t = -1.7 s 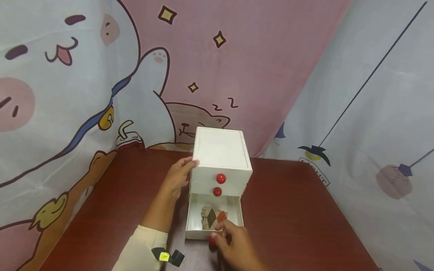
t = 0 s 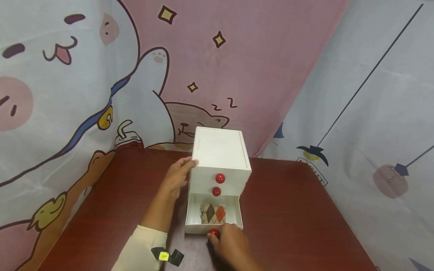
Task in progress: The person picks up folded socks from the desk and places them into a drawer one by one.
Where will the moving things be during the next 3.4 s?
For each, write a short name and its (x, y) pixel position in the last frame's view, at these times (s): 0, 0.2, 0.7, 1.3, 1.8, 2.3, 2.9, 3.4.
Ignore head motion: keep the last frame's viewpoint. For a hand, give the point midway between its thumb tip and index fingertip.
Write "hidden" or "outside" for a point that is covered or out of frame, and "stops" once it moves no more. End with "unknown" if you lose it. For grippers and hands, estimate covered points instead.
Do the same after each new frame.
white drawer with red knob: (214, 217) (214, 214) (214, 209) (214, 204) (213, 201) stops
folded argyle socks: (213, 214) (213, 210) (214, 202) (214, 197) hidden hidden hidden hidden
right hand: (217, 240) (217, 236) (217, 225) (217, 215) (217, 209) (217, 207) stops

